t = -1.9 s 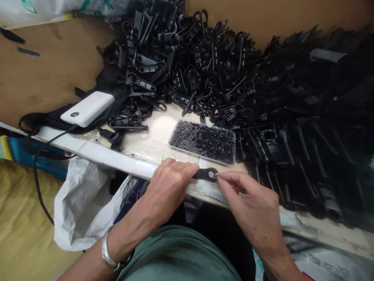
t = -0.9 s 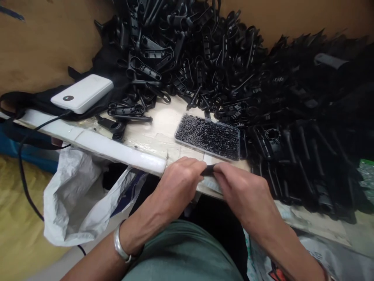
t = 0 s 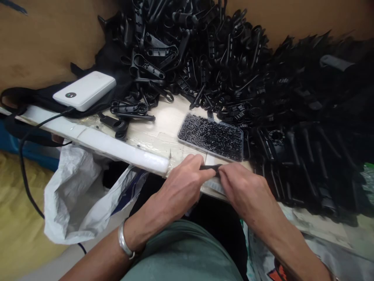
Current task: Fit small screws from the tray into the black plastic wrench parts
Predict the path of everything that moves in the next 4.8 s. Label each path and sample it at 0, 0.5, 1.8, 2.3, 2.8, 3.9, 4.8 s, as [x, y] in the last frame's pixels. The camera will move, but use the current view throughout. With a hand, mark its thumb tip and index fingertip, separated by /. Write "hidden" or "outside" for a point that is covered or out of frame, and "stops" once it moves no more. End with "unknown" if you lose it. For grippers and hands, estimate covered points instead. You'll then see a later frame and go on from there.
black plastic wrench part: [208, 168] [207, 168] [226, 179] [225, 173] [231, 176] [229, 175] [232, 177]
left hand: [203, 173]/[211, 180] [202, 174]/[207, 185] [210, 188]/[232, 184] [215, 185]/[235, 176] [216, 190]/[236, 182] [219, 190]/[238, 174] [227, 195]/[240, 175]
right hand: [227, 175]/[222, 179] [233, 183]/[220, 187] [248, 181]/[236, 168] [248, 174]/[239, 161] [251, 177]/[245, 164] [248, 173]/[237, 159] [233, 177]/[230, 162]

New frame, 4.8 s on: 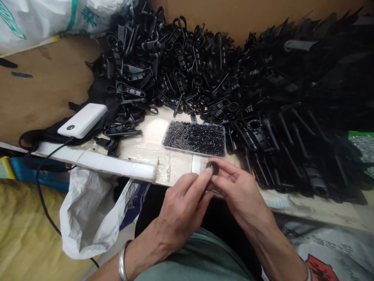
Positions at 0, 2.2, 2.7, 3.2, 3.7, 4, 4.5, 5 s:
black plastic wrench part: [126, 133] [162, 153] [189, 170] [189, 170] [190, 173] [193, 174] stops
left hand: [207, 191]/[211, 170] [153, 154]/[159, 159] [182, 173]/[187, 179] [187, 174]/[190, 179] [180, 176]/[191, 181] [182, 179]/[191, 185] stops

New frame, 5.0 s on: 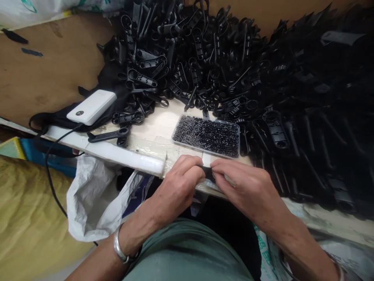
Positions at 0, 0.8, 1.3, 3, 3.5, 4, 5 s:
left hand: [195, 177]/[204, 184] [194, 172]/[201, 177] [177, 139]/[179, 145] unknown
right hand: [219, 172]/[212, 176] [241, 168]/[236, 163] [225, 144]/[225, 149] unknown

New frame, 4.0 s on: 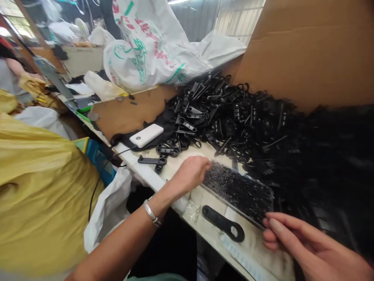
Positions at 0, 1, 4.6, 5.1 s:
left hand: [208, 166]/[210, 173] [260, 219]/[252, 199] [227, 237]/[231, 234] [213, 225]/[219, 221]
right hand: [270, 218]/[264, 215] [269, 215]/[265, 211] [280, 262]/[280, 251] [263, 261]/[260, 255]

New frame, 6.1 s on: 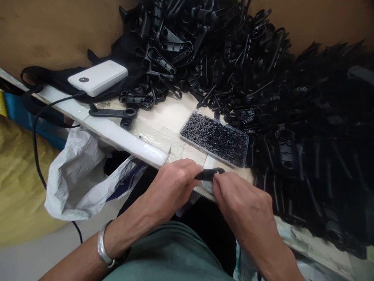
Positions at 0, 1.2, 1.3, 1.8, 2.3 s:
black plastic wrench part: [205, 174] [200, 173] [204, 174] [206, 173] [227, 183]
left hand: [199, 178]/[204, 178] [196, 181]/[206, 183] [198, 182]/[205, 184] [193, 179]/[208, 179] [203, 193]/[231, 189]
right hand: [219, 182]/[219, 190] [225, 182]/[221, 191] [226, 186]/[219, 193] [230, 177]/[226, 174] [255, 188]/[246, 171]

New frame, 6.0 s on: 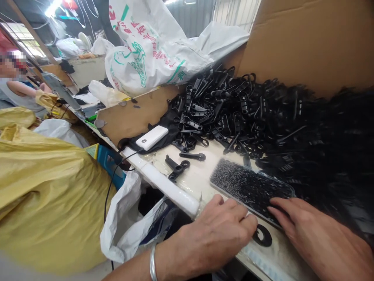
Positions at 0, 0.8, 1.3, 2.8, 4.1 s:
left hand: [243, 226]/[245, 229] [237, 186]/[238, 195] [228, 175]/[229, 184] [249, 172]/[247, 172] [279, 202]/[284, 209]
right hand: [275, 204]/[268, 203] [290, 212]/[282, 210] [284, 204]/[283, 212] [267, 192]/[265, 193] [304, 211]/[296, 202]

